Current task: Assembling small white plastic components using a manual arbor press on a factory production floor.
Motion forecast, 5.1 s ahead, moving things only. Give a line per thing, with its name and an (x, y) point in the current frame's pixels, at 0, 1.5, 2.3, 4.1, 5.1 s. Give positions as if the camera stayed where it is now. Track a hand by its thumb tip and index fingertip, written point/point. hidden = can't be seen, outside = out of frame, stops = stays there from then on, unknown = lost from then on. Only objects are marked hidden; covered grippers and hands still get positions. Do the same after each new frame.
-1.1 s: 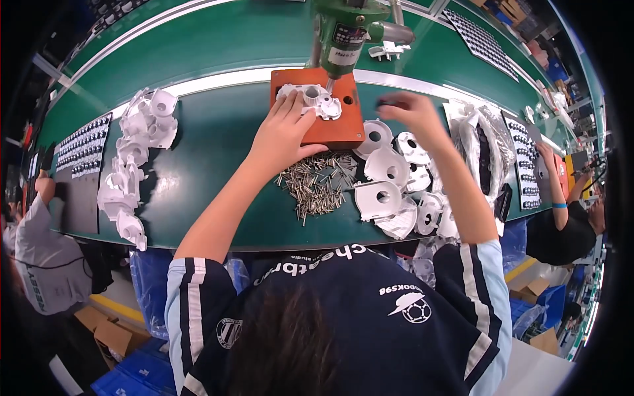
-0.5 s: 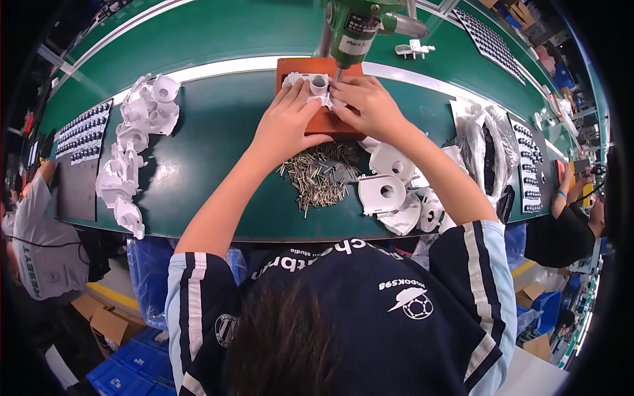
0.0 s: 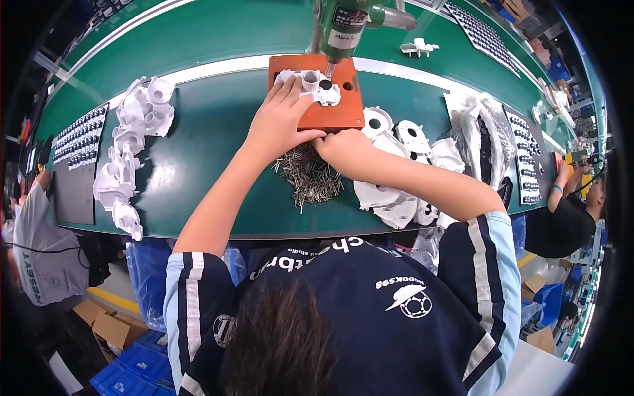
white plastic housing: (310, 87) (310, 87) (310, 87) (310, 87) (272, 75)
right hand: (330, 153)/(327, 148) (344, 75)/(338, 69) (333, 83)/(334, 77) outside (483, 153)/(484, 144)

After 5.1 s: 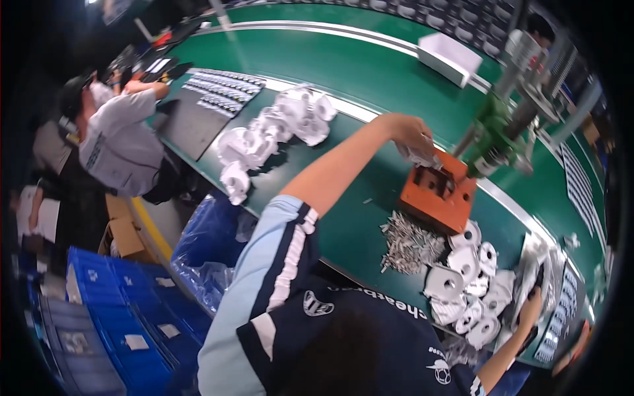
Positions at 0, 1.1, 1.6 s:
white plastic housing: (418, 154) (424, 114) (424, 114)
left hand: (432, 154)/(429, 147) (301, 149)/(297, 128) (235, 176)/(214, 158)
right hand: (530, 296)/(534, 288) (512, 278)/(522, 273) (545, 288)/(542, 280)

